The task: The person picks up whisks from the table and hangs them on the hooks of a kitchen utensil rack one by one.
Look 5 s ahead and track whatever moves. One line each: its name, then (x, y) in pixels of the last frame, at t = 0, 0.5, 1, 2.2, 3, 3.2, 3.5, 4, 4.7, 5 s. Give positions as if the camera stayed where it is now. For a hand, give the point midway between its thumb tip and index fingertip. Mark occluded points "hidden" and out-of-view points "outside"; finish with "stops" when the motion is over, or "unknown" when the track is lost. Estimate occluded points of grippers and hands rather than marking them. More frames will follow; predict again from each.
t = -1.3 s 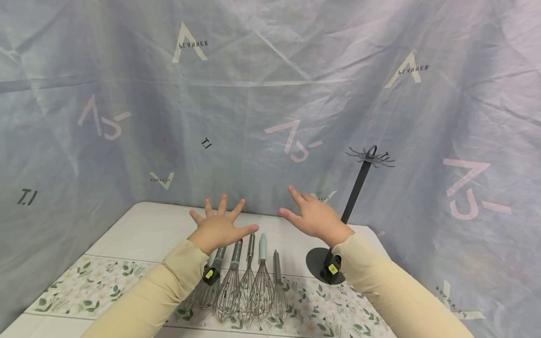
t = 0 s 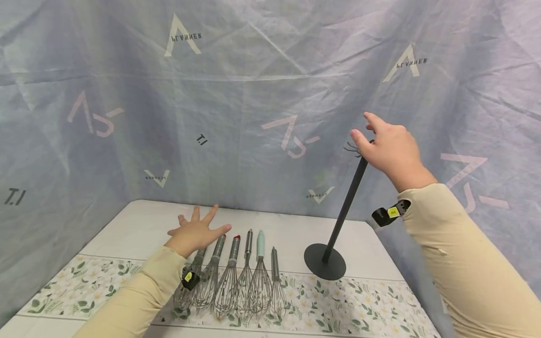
steel whisk with red tip: (194, 270) (194, 270) (194, 270) (197, 267) (197, 264) (196, 262) (194, 261) (189, 259) (188, 249) (193, 239)
left hand: (223, 215) (213, 222) (206, 236) (202, 252) (201, 252) (200, 250) (198, 249) (194, 247) (194, 237) (199, 230)
right hand: (359, 122) (372, 138) (368, 144) stops

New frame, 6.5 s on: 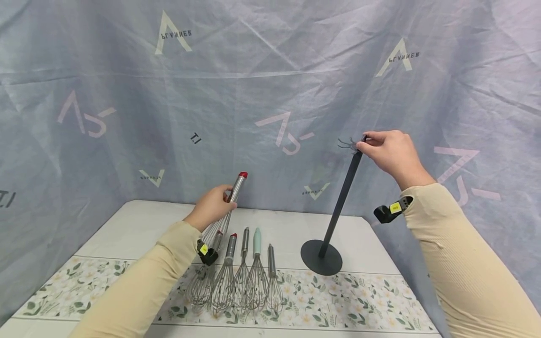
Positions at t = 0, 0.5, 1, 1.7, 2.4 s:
steel whisk with red tip: (229, 204) (241, 195) (254, 187) (274, 177) (293, 168)
left hand: (236, 197) (248, 189) (259, 181) (280, 171) (299, 163)

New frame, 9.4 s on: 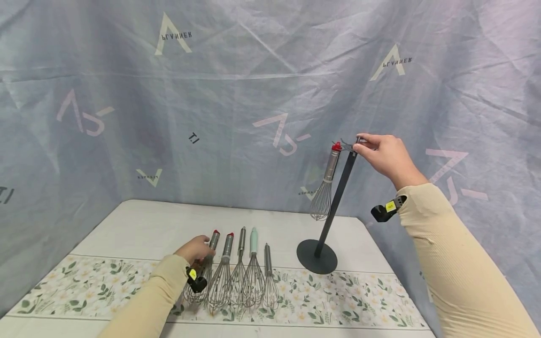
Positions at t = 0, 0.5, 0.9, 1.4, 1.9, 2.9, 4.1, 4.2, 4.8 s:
steel whisk with red tip: (207, 263) (211, 260) (212, 256) (208, 251) (205, 240) (219, 220) (255, 199) (259, 199) (272, 185)
left hand: (211, 248) (211, 255) (210, 253) (209, 247) (210, 237) (220, 217) (252, 195) (255, 193) (274, 184)

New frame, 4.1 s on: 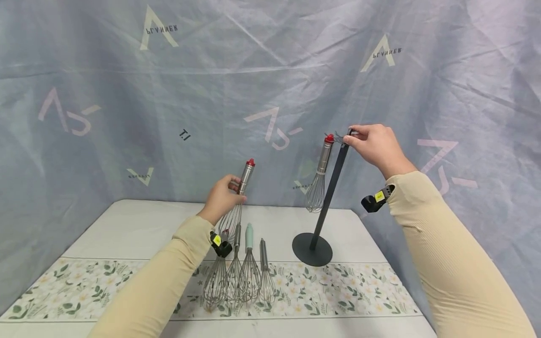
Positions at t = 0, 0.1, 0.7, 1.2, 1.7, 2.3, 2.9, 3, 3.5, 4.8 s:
steel whisk with red tip: (240, 195) (244, 194) (262, 183) (272, 180) (281, 177) (295, 172) (303, 173) (304, 174) (310, 175) (317, 178)
left hand: (245, 191) (248, 189) (267, 179) (276, 177) (286, 173) (300, 170) (308, 170) (310, 171) (314, 171) (320, 178)

